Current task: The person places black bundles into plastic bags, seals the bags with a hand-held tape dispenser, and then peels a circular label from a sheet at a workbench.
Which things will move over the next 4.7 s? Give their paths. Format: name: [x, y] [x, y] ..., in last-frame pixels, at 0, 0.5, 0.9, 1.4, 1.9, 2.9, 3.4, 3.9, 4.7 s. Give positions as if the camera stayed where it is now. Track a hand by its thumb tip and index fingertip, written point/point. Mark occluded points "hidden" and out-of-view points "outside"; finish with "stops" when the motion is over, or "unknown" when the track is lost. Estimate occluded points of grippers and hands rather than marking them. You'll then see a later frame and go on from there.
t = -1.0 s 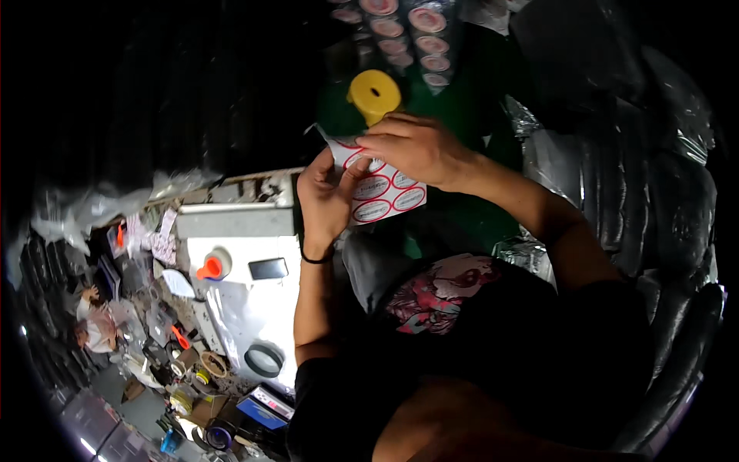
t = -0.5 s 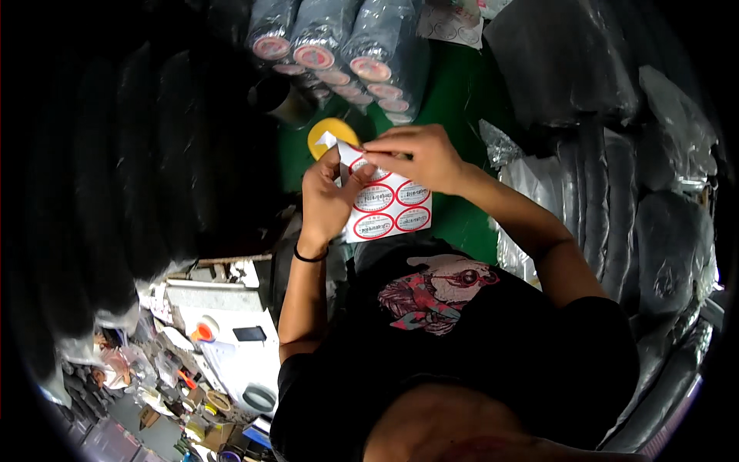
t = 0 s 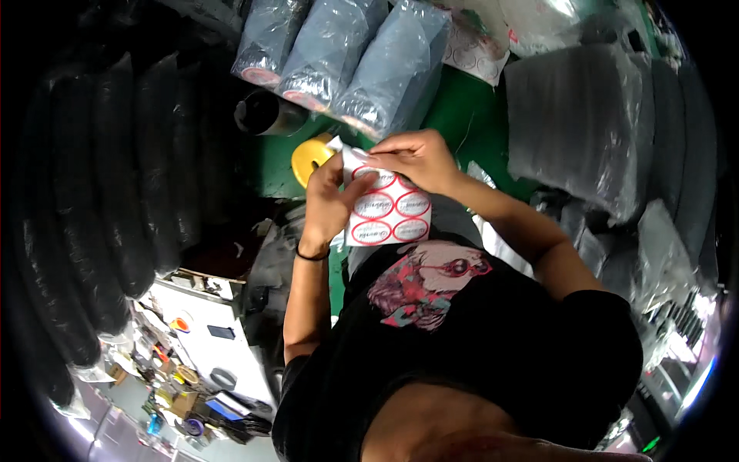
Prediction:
white sheet of red oval labels: [382, 196] [392, 137] [395, 84] [383, 86] [380, 103] [357, 110] [346, 74] [336, 94] [320, 201]
red-rimmed oval label: [363, 154] [393, 61] stops
red-rimmed oval label: [375, 178] [378, 151] [377, 97] [367, 86] [362, 93] [325, 30] stops
red-rimmed oval label: [373, 206] [397, 162] [401, 108] [394, 92] [377, 103] [354, 116] [355, 87] [324, 84] [261, 30]
left hand: [373, 176]/[371, 164] [377, 147]/[365, 138] [414, 128]/[408, 124] [377, 101]/[371, 98] [358, 104]/[355, 104] [341, 127]/[337, 124] [365, 101]/[363, 101] [326, 98]/[323, 98] [342, 213]/[342, 215]
right hand: [373, 159]/[368, 154] [398, 71]/[401, 66] [399, 50]/[384, 45] [392, 83]/[381, 75] [366, 92]/[358, 85] [344, 47]/[341, 45] [359, 59]/[344, 46] [341, 83]/[325, 80] [271, 40]/[258, 34]

